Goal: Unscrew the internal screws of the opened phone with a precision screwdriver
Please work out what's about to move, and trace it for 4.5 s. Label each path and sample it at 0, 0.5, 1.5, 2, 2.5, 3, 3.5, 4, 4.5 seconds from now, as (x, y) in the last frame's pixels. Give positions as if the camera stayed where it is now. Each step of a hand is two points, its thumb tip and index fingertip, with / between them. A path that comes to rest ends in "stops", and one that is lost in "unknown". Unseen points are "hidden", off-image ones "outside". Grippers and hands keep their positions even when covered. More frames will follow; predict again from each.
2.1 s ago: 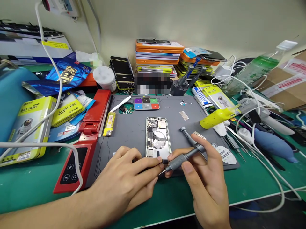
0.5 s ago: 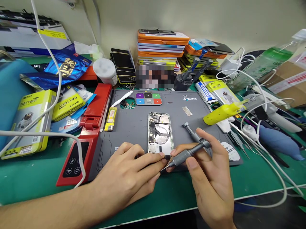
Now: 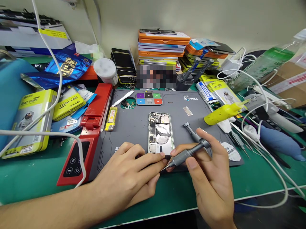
gray precision screwdriver: (186, 155) (186, 154) (189, 155) (219, 151) (199, 150) (193, 149) (192, 155) stops
left hand: (155, 165)/(168, 164) (155, 165)/(167, 164) (157, 169)/(168, 164) (160, 170)/(168, 163) stops
right hand: (193, 155)/(198, 131) (193, 154)/(197, 130) (196, 153)/(200, 130) (202, 152)/(261, 132) (189, 155)/(211, 138) (186, 157)/(207, 142) (203, 161)/(210, 149) (200, 159)/(208, 147) (189, 155)/(207, 145)

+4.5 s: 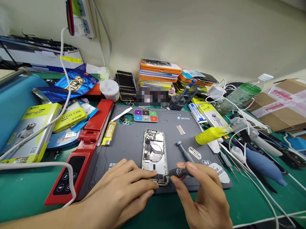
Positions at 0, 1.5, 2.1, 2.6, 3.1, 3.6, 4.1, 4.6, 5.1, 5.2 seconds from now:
right hand: (178, 174)/(190, 165) (182, 178)/(193, 156) (182, 176)/(193, 154) (183, 174)/(192, 153) (182, 174)/(192, 153) (182, 173)/(192, 152) (181, 173)/(192, 152) (181, 173)/(191, 151) (185, 173)/(194, 152) (186, 174)/(196, 153)

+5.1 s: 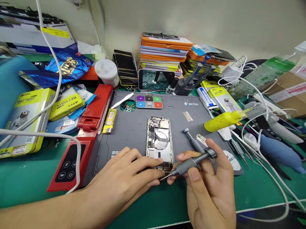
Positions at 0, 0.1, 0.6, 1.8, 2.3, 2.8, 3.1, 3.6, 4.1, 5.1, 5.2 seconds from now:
gray precision screwdriver: (191, 164) (192, 165) (189, 165) (181, 152) (176, 156) (171, 158) (170, 161) (170, 163) (171, 161) (174, 157) (174, 157)
left hand: (157, 180)/(165, 175) (157, 179)/(165, 174) (158, 180)/(166, 175) (158, 194)/(163, 181) (157, 190)/(159, 184) (155, 190)/(157, 184) (154, 190)/(157, 185) (155, 188)/(158, 184) (157, 190)/(164, 179) (146, 161)/(131, 183) (148, 160)/(134, 181)
right hand: (196, 162)/(207, 141) (197, 164)/(209, 142) (195, 166)/(207, 141) (171, 157)/(195, 136) (169, 161)/(185, 140) (176, 166)/(186, 147) (180, 169)/(186, 150) (184, 167)/(181, 152) (181, 168)/(181, 150) (175, 164)/(190, 144) (174, 164)/(189, 144)

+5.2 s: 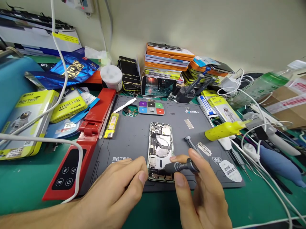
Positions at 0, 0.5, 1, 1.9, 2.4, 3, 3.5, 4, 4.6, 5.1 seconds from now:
left hand: (151, 168)/(136, 191) (149, 157)/(134, 185) (150, 159)/(128, 187) (151, 163)/(137, 192) (152, 163)/(142, 192) (152, 167)/(141, 195) (152, 168)/(141, 197) (152, 169)/(140, 197) (152, 170)/(132, 191) (151, 160)/(139, 187)

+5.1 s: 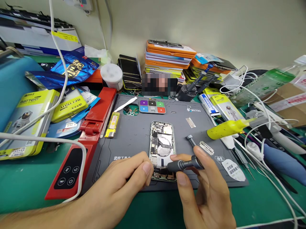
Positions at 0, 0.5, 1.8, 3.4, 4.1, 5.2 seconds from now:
gray precision screwdriver: (181, 165) (181, 167) (180, 168) (233, 180) (211, 182) (209, 180)
left hand: (153, 159)/(141, 186) (153, 159)/(151, 187) (153, 159)/(147, 191) (160, 177)/(171, 186) (165, 185)/(175, 191) (164, 186)/(174, 194)
right hand: (179, 174)/(199, 152) (177, 173)/(200, 155) (174, 175)/(193, 158) (219, 172)/(281, 156) (197, 183)/(238, 159) (198, 181)/(234, 157)

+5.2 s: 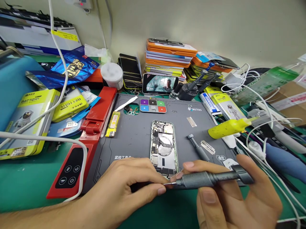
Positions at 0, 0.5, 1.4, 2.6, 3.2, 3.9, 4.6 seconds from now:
left hand: (166, 186)/(175, 193) (166, 185)/(176, 192) (165, 182)/(175, 190) (163, 180)/(169, 191) (164, 181)/(168, 193) (164, 180)/(169, 192) (164, 184)/(176, 189)
right hand: (199, 180)/(237, 156) (197, 180)/(234, 154) (202, 179)/(237, 152) (197, 177)/(225, 151) (197, 178)/(227, 150) (196, 178)/(227, 150) (201, 176)/(235, 152)

